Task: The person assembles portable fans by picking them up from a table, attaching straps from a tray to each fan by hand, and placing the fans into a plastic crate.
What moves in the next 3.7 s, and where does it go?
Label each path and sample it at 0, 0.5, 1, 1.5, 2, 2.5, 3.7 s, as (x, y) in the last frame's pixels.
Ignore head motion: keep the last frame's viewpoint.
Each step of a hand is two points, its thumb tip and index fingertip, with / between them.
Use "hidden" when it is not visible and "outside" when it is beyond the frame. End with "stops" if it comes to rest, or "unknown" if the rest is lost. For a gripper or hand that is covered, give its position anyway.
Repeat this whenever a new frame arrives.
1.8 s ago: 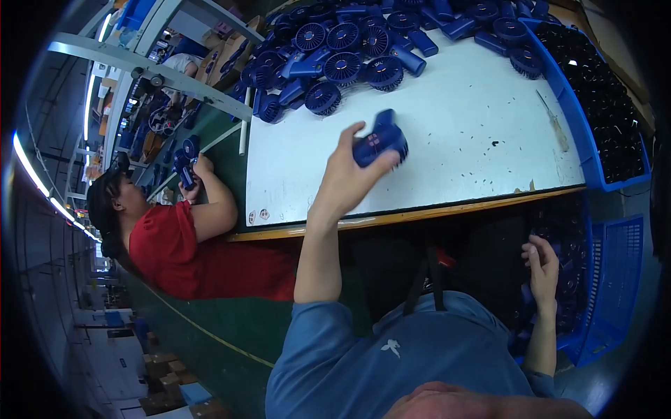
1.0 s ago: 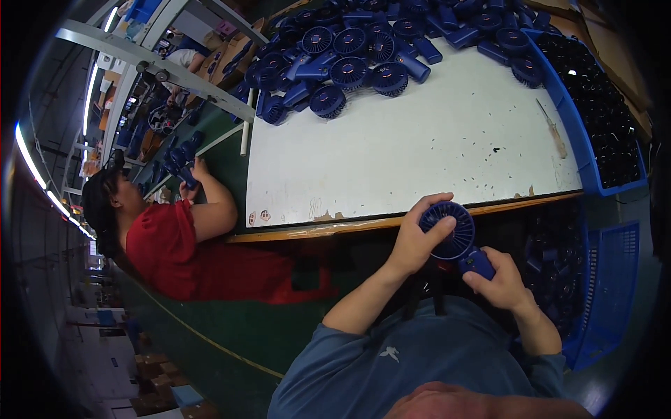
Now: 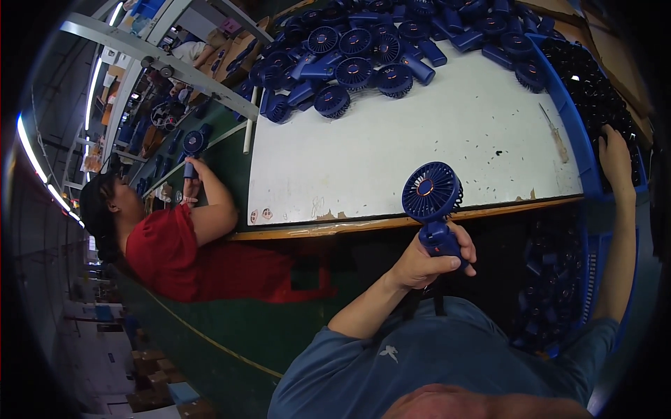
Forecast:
blue handheld fan: (436, 211) (436, 211) (428, 209) (443, 208) (452, 217) (448, 215) (584, 291)
blue handheld fan: hidden hidden (300, 140) (300, 140) (300, 140) (300, 140) (324, 142)
small black strap clip: hidden hidden (618, 127) (483, 217) (469, 217) (457, 217) hidden
left hand: (459, 265)/(464, 243) (460, 263)/(466, 244) (457, 257)/(461, 238) (482, 243)/(481, 222) (478, 255)/(481, 239) (445, 211)/(473, 208) (318, 154)/(303, 138)
right hand: (606, 137)/(607, 127) (606, 141)/(608, 134) (612, 127)/(615, 130) (490, 222)/(492, 218) (482, 234)/(482, 218) (457, 247)/(453, 210) (586, 290)/(577, 275)

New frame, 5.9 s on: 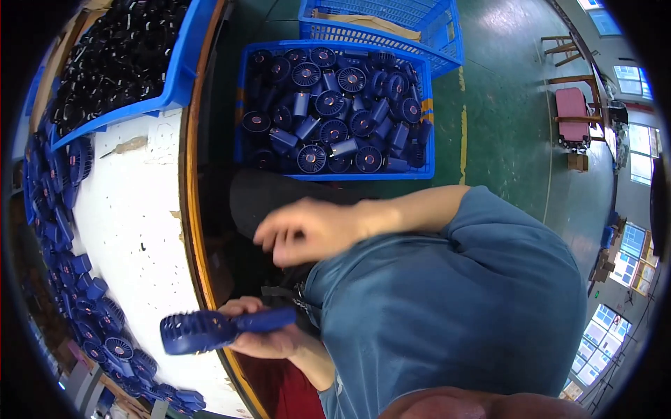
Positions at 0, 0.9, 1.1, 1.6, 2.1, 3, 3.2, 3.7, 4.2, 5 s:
blue handheld fan: (222, 328) (166, 394) (176, 387) (197, 368) (211, 385) (219, 375) (219, 399) (216, 395) (207, 351) (221, 276)
small black strap clip: hidden hidden hidden (107, 38) (220, 327) (221, 346) (223, 352) hidden hidden hidden
left hand: (239, 344)/(217, 307) (238, 337)/(204, 316) (243, 329)/(218, 309) (238, 316)/(224, 301) (239, 320)/(216, 315) (255, 343)/(253, 305) (233, 360)/(245, 312) (220, 346)/(219, 312) (262, 331)/(183, 337) (267, 281)/(248, 255)
right hand: (280, 259)/(262, 242) (91, 102)/(84, 90) (102, 99)/(101, 96) (102, 51)/(115, 43) (224, 327)/(219, 321) (228, 333)/(210, 348) (228, 337)/(209, 355) (246, 343)/(208, 350) (252, 327)/(222, 302) (247, 273)/(219, 248)

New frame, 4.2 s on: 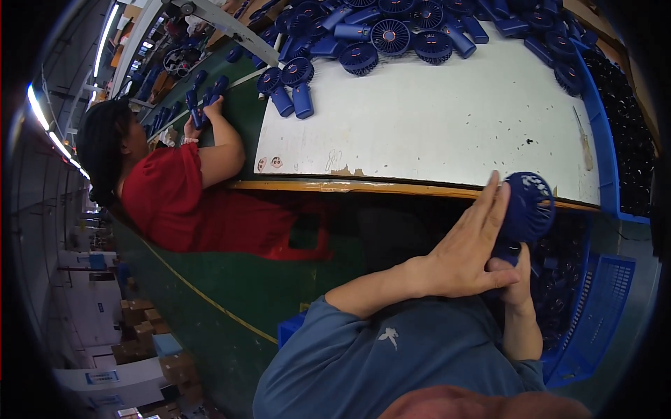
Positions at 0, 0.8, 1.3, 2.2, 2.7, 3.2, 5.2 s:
blue handheld fan: (519, 224) (552, 252) (574, 278) (538, 306) hidden hidden hidden
blue handheld fan: (300, 86) (300, 86) (300, 86) (300, 86) (300, 86) (297, 86) (447, 185)
left hand: (515, 277)/(506, 184) (507, 265)/(514, 243) (493, 258)/(499, 241) (477, 245)/(480, 230) (325, 116)/(307, 103) (310, 90)/(283, 85) (467, 230)/(480, 208)
right hand: (494, 255)/(496, 218) (545, 266)/(535, 227) (571, 277)/(567, 266) (533, 305)/(527, 319) (534, 278)/(534, 281) (548, 252)/(550, 245) (622, 134)/(625, 124)

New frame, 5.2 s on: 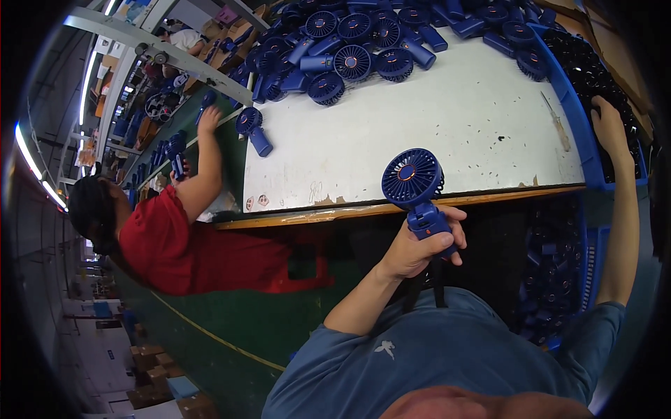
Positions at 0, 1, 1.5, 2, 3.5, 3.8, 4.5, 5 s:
blue handheld fan: (421, 200) (415, 196) (416, 196) (426, 195) (494, 211) (519, 216) (568, 286) (571, 279)
blue handheld fan: (254, 131) (254, 131) (254, 131) (254, 131) (254, 131) (254, 131) (233, 125) (250, 139)
small black strap clip: hidden hidden (599, 95) (501, 176) hidden hidden hidden hidden
left hand: (449, 238)/(460, 215) (453, 228)/(456, 207) (453, 225)/(454, 212) (461, 216)/(461, 193) (496, 258)/(469, 182) (483, 250)/(483, 222) (246, 120)/(227, 131) (261, 131)/(262, 129)
right hand: (597, 106)/(598, 95) (600, 103)/(598, 94) (600, 101)/(598, 90) (517, 185)/(515, 154) (474, 255)/(472, 217) (514, 235)/(495, 203) (553, 288)/(555, 291) (558, 283)/(568, 286)

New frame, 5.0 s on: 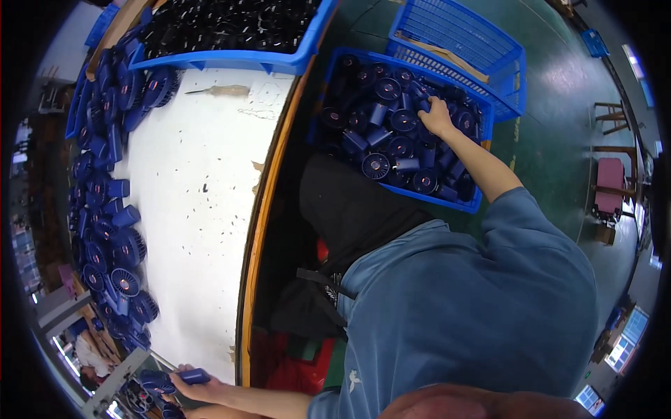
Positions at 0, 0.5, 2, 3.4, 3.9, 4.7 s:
blue handheld fan: (176, 379) (247, 318) (224, 346) (219, 354) (219, 338) (221, 338)
small black strap clip: hidden hidden hidden outside (186, 132) (250, 308)
left hand: (170, 374)/(169, 369) (269, 300)/(256, 263) (262, 340)/(249, 266) (274, 314)/(250, 287) (272, 291)/(255, 276) (286, 296)/(276, 274)
right hand: (419, 113)/(430, 100) (340, 193)/(327, 184) (287, 316)/(268, 296) outside (195, 120)/(182, 122) (263, 299)/(241, 301)

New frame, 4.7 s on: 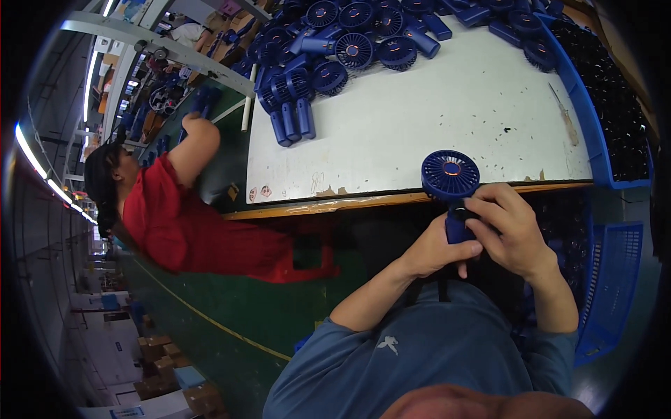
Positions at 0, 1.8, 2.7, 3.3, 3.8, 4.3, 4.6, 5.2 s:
blue handheld fan: (454, 196) (595, 261) (575, 300) (576, 303) stops
blue handheld fan: (303, 101) (303, 101) (303, 101) (303, 101) (303, 101) (297, 89) (299, 91) (461, 178)
left hand: (477, 243)/(481, 224) (486, 270)/(491, 237) (489, 259)/(493, 241) unknown
right hand: (475, 223)/(473, 204) (594, 259)/(586, 239) (566, 295)/(572, 300) (574, 306)/(575, 307) (554, 274)/(554, 271) (509, 283)/(508, 280) (516, 280)/(514, 277) (466, 251)/(469, 220)

